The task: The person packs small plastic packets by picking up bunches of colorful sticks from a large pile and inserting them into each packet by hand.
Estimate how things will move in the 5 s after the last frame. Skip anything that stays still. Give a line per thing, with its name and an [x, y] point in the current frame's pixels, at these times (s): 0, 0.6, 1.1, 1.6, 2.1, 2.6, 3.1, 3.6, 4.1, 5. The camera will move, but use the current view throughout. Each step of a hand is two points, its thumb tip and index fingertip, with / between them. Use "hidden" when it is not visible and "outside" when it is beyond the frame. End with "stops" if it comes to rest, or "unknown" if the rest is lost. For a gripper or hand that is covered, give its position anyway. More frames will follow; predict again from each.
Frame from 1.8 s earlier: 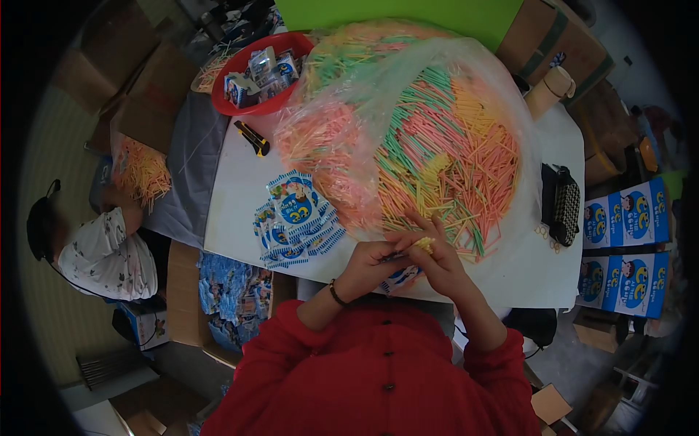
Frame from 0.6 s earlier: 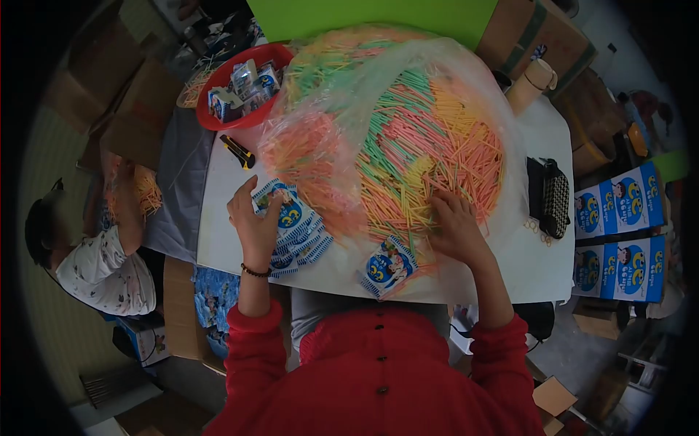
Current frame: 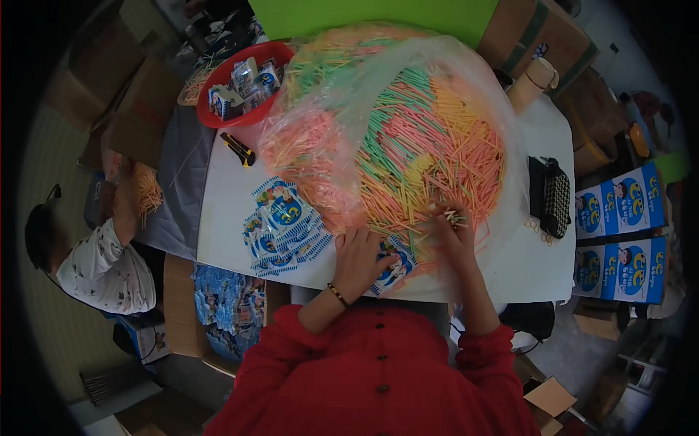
blue and white plastic packet: [393, 262] [377, 226] [376, 229] [375, 220] [372, 228] [390, 246] [390, 248] [327, 223] [290, 204] [291, 205]
bunch of colorful sticks: [451, 216] [459, 214] [435, 217] [454, 209] [461, 213] [446, 226] [413, 240] hidden hidden hidden
left hand: [393, 259]/[381, 243] [376, 218]/[375, 214] [371, 217]/[371, 211] [365, 212]/[359, 204] [363, 215]/[374, 210] [397, 252]/[403, 244] [395, 257]/[403, 244] [333, 233]/[324, 206] [299, 198]/[281, 174] [373, 216]/[376, 207]
right hand: [440, 218]/[441, 203] [470, 197]/[463, 191] [428, 231]/[429, 225] [440, 215]/[441, 210] [450, 211]/[446, 203] [454, 221]/[443, 220] [401, 248]/[396, 237] [458, 234]/[456, 198] [453, 235]/[474, 224] [448, 219]/[446, 213]

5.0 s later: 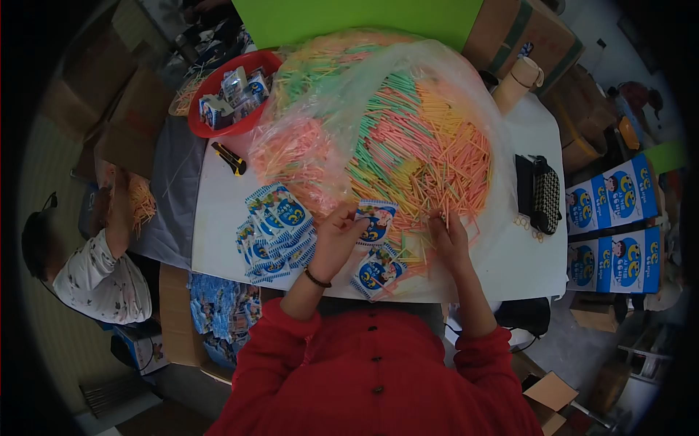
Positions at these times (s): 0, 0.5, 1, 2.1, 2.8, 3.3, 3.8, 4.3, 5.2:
blue and white plastic packet: [374, 223] [368, 233] [371, 237] [383, 247] [383, 246] [382, 247] [379, 242] [357, 245] [362, 261]
bunch of colorful sticks: [442, 213] [416, 193] [437, 204] [417, 222] [428, 207] [415, 224] [387, 238] hidden hidden
left hand: [362, 220]/[365, 211] [363, 229]/[369, 219] [366, 234]/[377, 230] [385, 256]/[391, 249] [380, 252]/[385, 247] [384, 256]/[392, 244] [378, 251]/[387, 230] [362, 250]/[365, 236] [367, 270]/[369, 249]
right hand: [437, 220]/[435, 214] [412, 209]/[414, 201] [426, 208]/[425, 203] [424, 215]/[413, 214] [424, 211]/[422, 208] [414, 224]/[408, 227] [396, 250]/[402, 220] [400, 218]/[402, 208] [384, 256]/[375, 249]

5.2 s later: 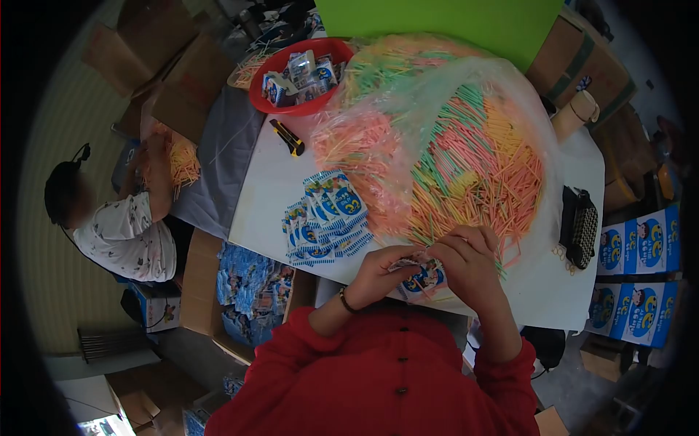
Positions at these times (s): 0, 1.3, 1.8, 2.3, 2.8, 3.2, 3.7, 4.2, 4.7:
blue and white plastic packet: [413, 262] [339, 190] [339, 190] [339, 190] [339, 190] [339, 190] [339, 190] [339, 190] hidden
blue and white plastic packet: [423, 278] [423, 278] [432, 254] [418, 215] [426, 238] [431, 245] [432, 247] [443, 243] [347, 190]
bunch of colorful sticks: hidden hidden [480, 220] [494, 224] [494, 226] [495, 230] [461, 236] [452, 239] hidden
left hand: [415, 272]/[422, 251] [417, 265]/[410, 251] [421, 248]/[415, 238] [413, 213]/[419, 205] [423, 238]/[431, 233] [430, 248]/[434, 244] [433, 255]/[437, 247] [438, 256]/[446, 237] [361, 201]/[353, 175]
right hand: [438, 261]/[432, 252] [462, 222]/[466, 208] [469, 227]/[471, 212] [505, 207]/[498, 199] [489, 224]/[485, 214] [513, 222]/[502, 220] [453, 237]/[447, 239] [474, 234]/[454, 229] [536, 218]/[524, 218]

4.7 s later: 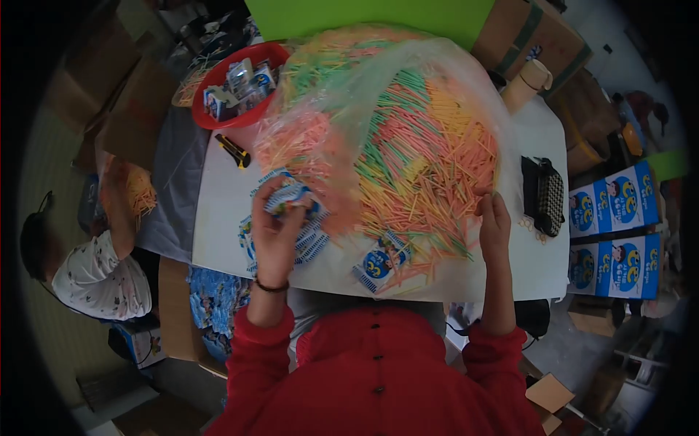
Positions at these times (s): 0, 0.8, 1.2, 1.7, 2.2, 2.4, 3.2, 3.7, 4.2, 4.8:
blue and white plastic packet: [381, 263] [385, 260] [383, 236] [368, 213] [375, 221] [378, 228] [402, 217] [376, 220] [390, 238] [391, 238]
bunch of colorful sticks: hidden hidden [444, 222] [446, 207] [457, 204] [447, 208] [454, 197] [446, 208] [435, 212] [456, 207]
left hand: [304, 207]/[292, 182] [383, 256]/[372, 242] [376, 239]/[374, 232] [364, 213]/[370, 207] [370, 218]/[379, 216] [373, 221]/[382, 220] [398, 210]/[409, 210] [366, 215]/[378, 209] [382, 229]/[392, 232] [388, 240]/[394, 236]
right hand: [494, 195]/[481, 196] [427, 224]/[431, 213] [427, 218]/[428, 209] [459, 188]/[452, 182] [439, 203]/[439, 197] [434, 209]/[436, 201] [449, 200]/[446, 193] [454, 208]/[452, 200] [435, 217]/[433, 206] [467, 200]/[459, 199]

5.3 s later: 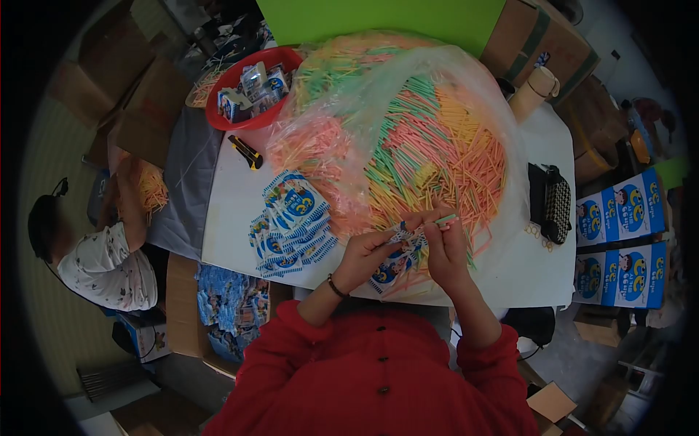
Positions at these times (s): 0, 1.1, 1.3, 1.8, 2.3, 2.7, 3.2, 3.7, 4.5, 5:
blue and white plastic packet: [400, 237] [390, 240] [393, 241] [393, 246] [387, 226] [390, 240] [396, 243] [394, 242] [304, 198] [303, 191]
bunch of colorful sticks: [439, 222] [457, 201] [450, 214] [406, 235] hidden hidden hidden hidden hidden hidden
bunch of colorful sticks: hidden hidden hidden hidden hidden hidden hidden hidden [430, 258] [435, 245]
left hand: [398, 246]/[404, 236] [385, 244]/[392, 241] [390, 246]/[396, 244] [392, 253]/[400, 242] [391, 237]/[395, 216] [391, 249]/[394, 232] [394, 254]/[398, 233] [393, 255]/[397, 233] [318, 189]/[312, 167] [387, 272]/[391, 269]
right hand: [427, 224]/[425, 221] [446, 208]/[444, 205] [456, 208]/[449, 206] [402, 244]/[395, 235] [443, 208]/[440, 200] [431, 220]/[434, 210] [416, 232]/[417, 224] [410, 239]/[410, 231] [446, 260]/[445, 251] [434, 266]/[433, 261]

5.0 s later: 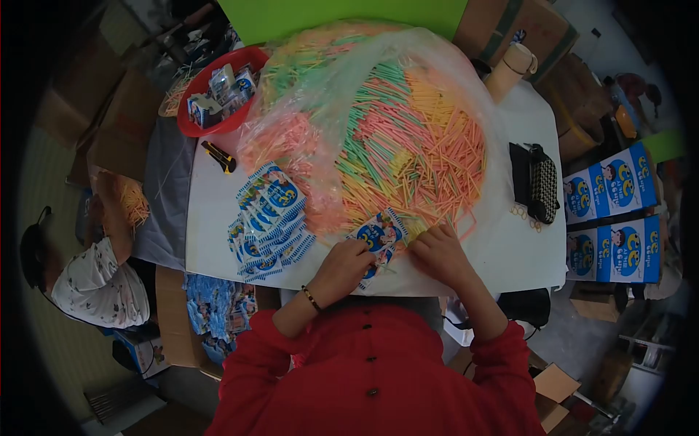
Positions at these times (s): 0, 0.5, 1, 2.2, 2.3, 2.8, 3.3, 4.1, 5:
blue and white plastic packet: [379, 233] [384, 231] [378, 221] [370, 225] [369, 225] [369, 229] [383, 226] [378, 230] [384, 220]
bunch of colorful sticks: [415, 234] [445, 203] [441, 201] [437, 198] [451, 198] [448, 203] [425, 212] [403, 215] [403, 206]
left hand: [368, 266]/[371, 263] [379, 238]/[369, 219] [374, 223]/[368, 218] [369, 224]/[378, 215] [368, 223]/[378, 216] [367, 227]/[378, 226] [378, 237]/[384, 222] [384, 238]/[393, 219] [382, 232]/[389, 219]
right hand: [416, 256]/[415, 251] [435, 223]/[444, 200] [427, 209]/[426, 201] [433, 202]/[428, 194] [440, 196]/[436, 190] [446, 200]/[440, 196] [424, 208]/[410, 206] [393, 221]/[381, 208] [422, 191]/[414, 188]

